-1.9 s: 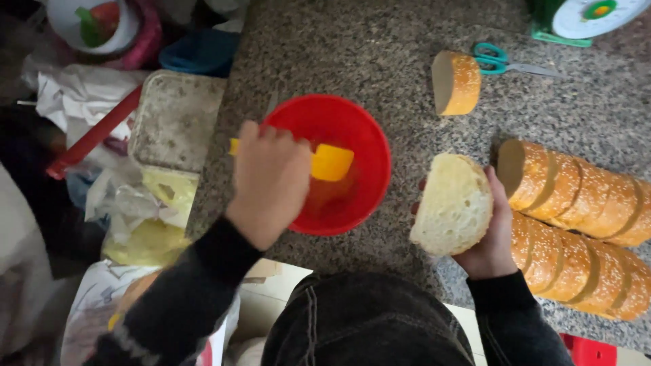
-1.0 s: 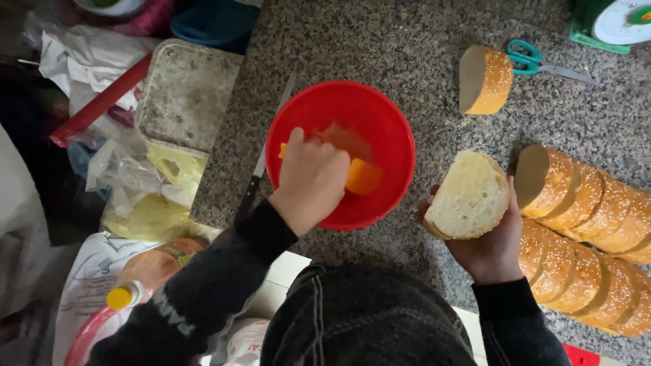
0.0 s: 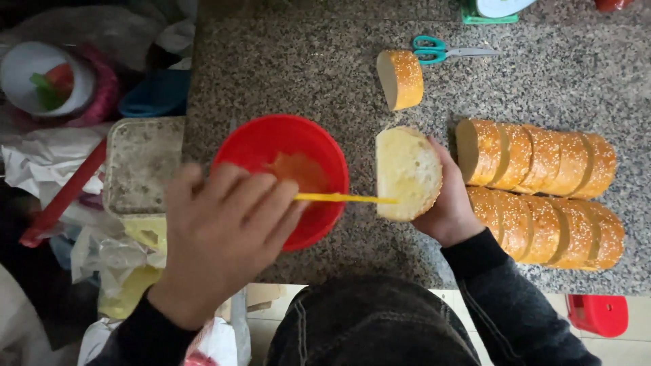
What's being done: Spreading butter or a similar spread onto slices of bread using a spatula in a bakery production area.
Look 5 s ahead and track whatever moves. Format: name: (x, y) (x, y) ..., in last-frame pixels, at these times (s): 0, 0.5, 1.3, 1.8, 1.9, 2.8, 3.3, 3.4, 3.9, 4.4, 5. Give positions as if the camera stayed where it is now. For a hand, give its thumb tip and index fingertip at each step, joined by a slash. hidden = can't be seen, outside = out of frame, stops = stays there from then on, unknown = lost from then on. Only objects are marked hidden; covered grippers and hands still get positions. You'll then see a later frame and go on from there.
yellow spatula: (317, 197) (388, 215) (334, 218) (307, 203) (302, 202) (279, 185) (253, 185) (252, 187) (280, 192) (295, 152) (297, 186)
sesame bread slice: (408, 173) (409, 214) (440, 188) (433, 172) (420, 160) (386, 176) (392, 181) (392, 185) (399, 184) (397, 181) (412, 196)
left hand: (302, 195)/(283, 197) (375, 180)/(361, 197) (344, 211)/(321, 232) (312, 195)/(293, 213) (303, 196)/(289, 206) (269, 188)/(267, 190) (285, 198)/(293, 208) (289, 198)/(296, 206) (273, 187)/(272, 198) (279, 143)/(277, 151) (295, 188)/(275, 179)
right hand: (432, 138)/(394, 137) (403, 155)/(372, 170) (458, 139)/(419, 144) (467, 136)/(428, 138) (445, 143)/(448, 129) (371, 199)/(402, 145) (415, 176)/(406, 132) (424, 167)/(404, 140) (427, 152)/(394, 154) (431, 144)/(396, 144) (434, 151)/(393, 156)

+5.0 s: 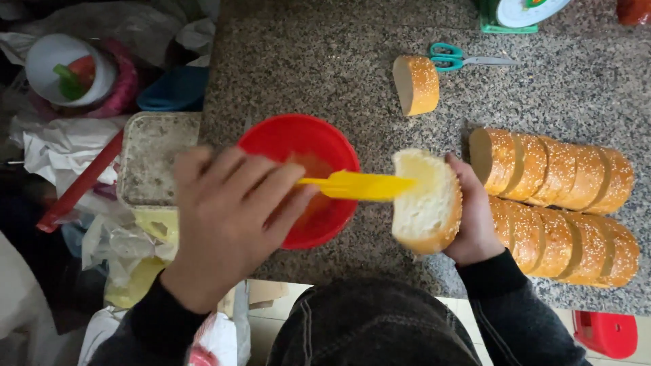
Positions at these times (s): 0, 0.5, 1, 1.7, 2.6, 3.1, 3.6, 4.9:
yellow spatula: (317, 184) (341, 159) (333, 201) (278, 178) (256, 195) (291, 189) (332, 183) (354, 213)
sesame bread slice: (426, 201) (419, 224) (424, 217) (432, 202) (414, 191) (414, 184) (409, 180) (432, 196)
left hand: (315, 185)/(297, 176) (340, 154)/(332, 153) (333, 196)/(322, 207) (273, 173)/(259, 188) (303, 198)/(301, 219) (274, 188)/(281, 187) (313, 185)/(318, 178) (352, 205)/(333, 225)
right hand: (452, 157)/(408, 160) (429, 171)/(391, 178) (438, 166)/(397, 165) (460, 161)/(413, 163) (444, 163)/(404, 161) (448, 155)/(410, 156) (443, 146)/(400, 144) (459, 151)/(412, 151)

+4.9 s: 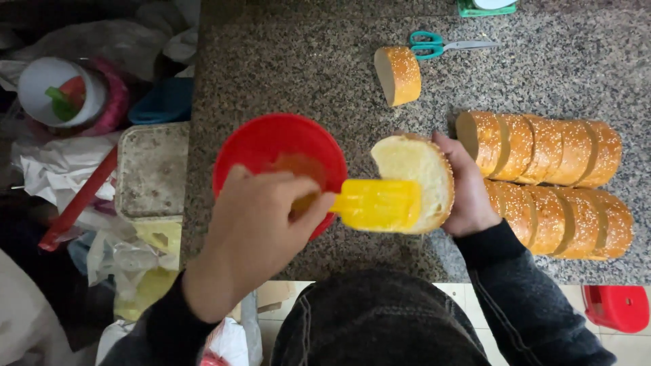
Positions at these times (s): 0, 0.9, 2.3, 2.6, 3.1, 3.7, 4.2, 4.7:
yellow spatula: (335, 202) (327, 175) (354, 207) (363, 211) (341, 215) (278, 194) (267, 188) (250, 186)
sesame bread slice: (415, 181) (412, 155) (502, 159) (528, 85) (461, 74) stops
sesame bread slice: (398, 75) (398, 75) (398, 75) (398, 75) (398, 75) (393, 74) (385, 80) (391, 142)
left hand: (331, 195)/(316, 216) (309, 179)/(313, 168) (349, 207)/(342, 215) (359, 207)/(355, 212) (335, 212)/(329, 215) (269, 198)/(267, 195) (255, 186)/(254, 188) (281, 190)/(289, 214)
right hand: (438, 134)/(393, 139) (437, 128)/(399, 122) (555, 136)/(507, 121) (565, 44)/(534, 55) (473, 43)/(462, 49) (383, 74)/(412, 62) (374, 74)/(404, 67) (424, 129)/(398, 118)

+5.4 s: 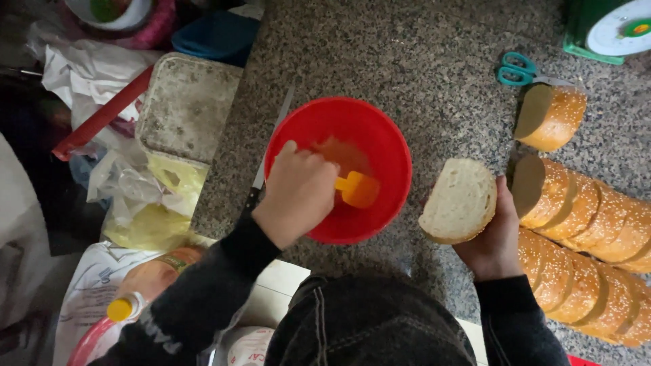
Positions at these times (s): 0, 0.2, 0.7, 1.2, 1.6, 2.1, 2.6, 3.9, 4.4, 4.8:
yellow spatula: (341, 184) (341, 178) (370, 171) (418, 213) (385, 156) (412, 201) (402, 166) (356, 192) (341, 180) (419, 194)
sesame bread slice: (459, 201) (459, 205) (463, 203) (486, 209) (468, 221) (472, 229) (472, 231) (467, 210) (470, 206) (463, 194)
left hand: (329, 185)/(325, 186) (328, 178)/(328, 180) (355, 176)/(349, 161) (399, 222)/(411, 204) (381, 158)/(362, 153) (409, 197)/(395, 193) (398, 162)/(379, 158) (328, 190)/(333, 203) (328, 179)/(324, 186) (396, 175)/(395, 178)
right hand: (506, 178)/(461, 166) (510, 178)/(465, 167) (518, 178)/(468, 163) (541, 184)/(481, 167) (521, 191)/(482, 181) (519, 190)/(469, 179) (514, 191)/(482, 190) (516, 186)/(461, 173) (524, 187)/(475, 170) (517, 172)/(465, 153)

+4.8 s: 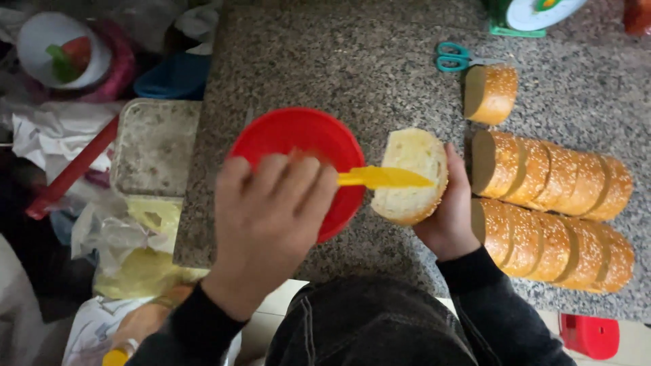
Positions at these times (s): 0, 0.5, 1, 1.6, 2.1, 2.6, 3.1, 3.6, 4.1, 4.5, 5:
yellow spatula: (345, 179) (368, 213) (409, 182) (362, 215) (321, 172) (363, 187) (370, 177) (333, 155) (281, 165) (283, 175) (263, 178)
sesame bread slice: (411, 177) (415, 194) (423, 224) (436, 202) (438, 205) (438, 216) (413, 238) (406, 193) (406, 194) (393, 190) (409, 191)
left hand: (320, 166)/(322, 169) (371, 208)/(339, 206) (415, 161)/(392, 151) (364, 209)/(331, 225) (322, 169)/(297, 176) (348, 201)/(347, 172) (373, 173)/(344, 160) (326, 150)/(307, 155) (272, 160)/(261, 165) (278, 174)/(271, 182) (288, 193)/(294, 208)
right hand: (451, 147)/(407, 140) (439, 152)/(392, 169) (433, 168)/(407, 180) (454, 155)/(423, 166) (463, 159)/(431, 166) (436, 172)/(388, 171) (410, 190)/(379, 172) (436, 167)/(419, 165) (398, 223)/(437, 185) (372, 212)/(409, 156) (429, 188)/(429, 149)

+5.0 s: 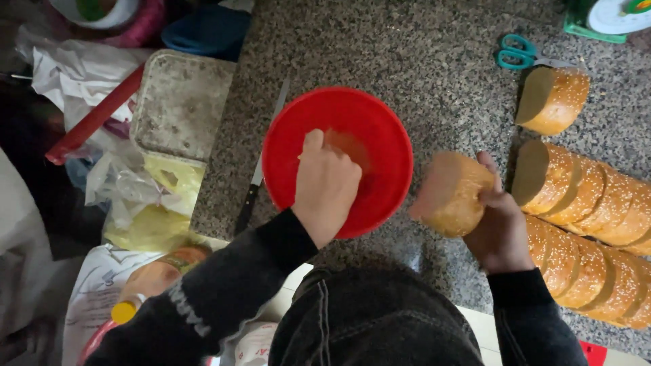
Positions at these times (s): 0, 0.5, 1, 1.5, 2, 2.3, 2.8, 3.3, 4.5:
yellow spatula: (301, 157) (345, 180) (335, 169) (436, 177) (390, 181) (402, 183) (340, 159) hidden (350, 183)
sesame bread slice: (454, 193) (463, 202) (467, 195) (453, 204) (462, 212) (465, 215) (473, 205) (468, 201) (466, 192)
left hand: (325, 176)/(329, 193) (330, 181)/(331, 186) (320, 160)/(317, 169) (415, 178)/(413, 167) (383, 176)/(363, 178) (400, 176)/(380, 181) (332, 152)/(306, 170) (328, 179)/(331, 189) (333, 184)/(331, 179)
right hand: (480, 195)/(483, 150) (507, 176)/(461, 168) (516, 165)/(471, 158) (504, 171)/(452, 161) (512, 175)/(460, 159) (513, 179)/(468, 157) (528, 182)/(479, 166) (515, 172)/(467, 161) (522, 174)/(468, 158)

